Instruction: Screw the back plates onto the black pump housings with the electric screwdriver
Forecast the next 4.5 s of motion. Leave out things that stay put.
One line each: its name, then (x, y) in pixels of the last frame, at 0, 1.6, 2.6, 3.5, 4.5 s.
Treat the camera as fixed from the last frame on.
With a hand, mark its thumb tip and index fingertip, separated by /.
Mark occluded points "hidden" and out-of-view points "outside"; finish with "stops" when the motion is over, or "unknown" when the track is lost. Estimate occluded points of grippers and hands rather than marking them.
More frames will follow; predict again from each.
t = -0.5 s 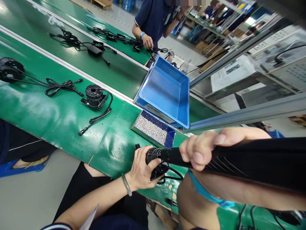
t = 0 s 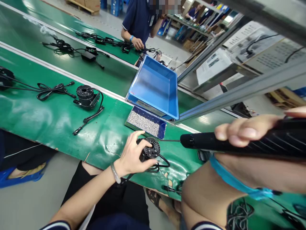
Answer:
black electric screwdriver: (253, 141) hidden (201, 94) stops
black pump housing with cord: (149, 150) (158, 154) (157, 157) (164, 190) (198, 148)
left hand: (159, 161)/(151, 146) (145, 155)/(149, 143) (137, 140)/(128, 117) (138, 182)/(140, 132) (157, 171)/(165, 155)

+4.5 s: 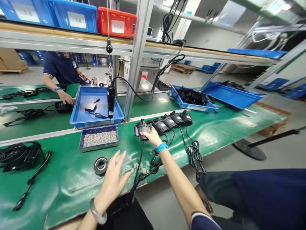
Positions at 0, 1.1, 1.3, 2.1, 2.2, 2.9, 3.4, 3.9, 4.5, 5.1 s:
black pump housing with cord: (142, 130) (174, 121) stops
black pump housing with cord: (22, 157) (22, 157) (22, 157) (27, 162) (26, 163) (99, 160) stops
left hand: (127, 171)/(126, 152) (122, 190)/(126, 178) (118, 191)/(123, 177) (37, 160)/(14, 160) (38, 163)/(12, 163) (103, 173)/(98, 156) (98, 176)/(98, 152) unknown
right hand: (142, 126)/(144, 125) (165, 133)/(167, 129) unknown

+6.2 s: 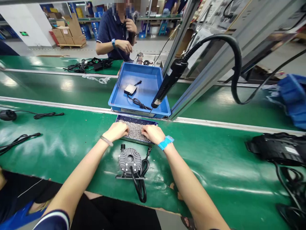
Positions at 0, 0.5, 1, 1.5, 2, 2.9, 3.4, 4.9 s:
left hand: (125, 134)/(126, 134) (126, 129)/(127, 131) (119, 147)/(117, 144) (125, 153)/(126, 155) (114, 179)/(122, 153) (136, 191)/(131, 162) (135, 179)/(129, 155) (135, 174)/(131, 152)
right hand: (141, 135)/(143, 134) (141, 133)/(141, 134) (148, 176)/(150, 179) (151, 158)/(151, 157) (143, 154)/(141, 155) (159, 97)/(165, 83) (212, 129)/(199, 102) unknown

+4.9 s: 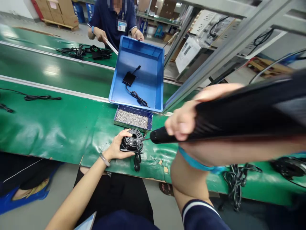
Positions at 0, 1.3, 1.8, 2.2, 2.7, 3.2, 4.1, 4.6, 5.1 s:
black electric screwdriver: (229, 116) (157, 114) (133, 103) (154, 102) (233, 109) (194, 107) (177, 105) (170, 83) (170, 83)
black pump housing with cord: (131, 141) (136, 142) (136, 143) (134, 142) (130, 140) (135, 141) (133, 141) (131, 165) (125, 180)
left hand: (133, 155)/(131, 136) (146, 153)/(138, 138) (147, 152)/(138, 139) (144, 154)/(136, 137) (133, 147)/(141, 130) (135, 147)/(139, 135) (131, 142)/(130, 123) (122, 134)/(127, 131) (122, 143)/(128, 136)

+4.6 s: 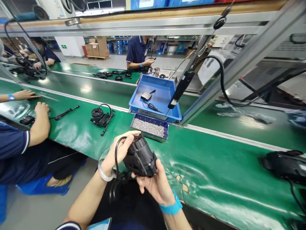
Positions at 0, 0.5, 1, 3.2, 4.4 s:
black pump housing with cord: (140, 157) (139, 165) (145, 164) (258, 155) (258, 155)
black pump housing with cord: (99, 116) (99, 116) (99, 116) (104, 125) (144, 148)
left hand: (136, 135)/(141, 135) (136, 142)/(141, 139) (127, 153)/(136, 137) (109, 134)/(96, 124) (144, 167)/(146, 146)
right hand: (154, 158)/(133, 165) (156, 161)/(129, 170) (145, 176)/(161, 160) (146, 154)/(143, 144) (161, 132)/(161, 138)

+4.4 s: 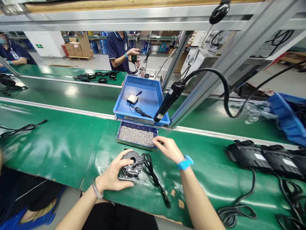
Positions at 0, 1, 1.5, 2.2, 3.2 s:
left hand: (133, 188)/(134, 162) (130, 137)/(131, 138) (130, 132)/(131, 132) (124, 169)/(123, 171) (129, 143)/(129, 144)
right hand: (149, 140)/(150, 146) (154, 139)/(151, 139) (145, 172)/(140, 172) (141, 140)/(144, 140) (142, 157)/(140, 156)

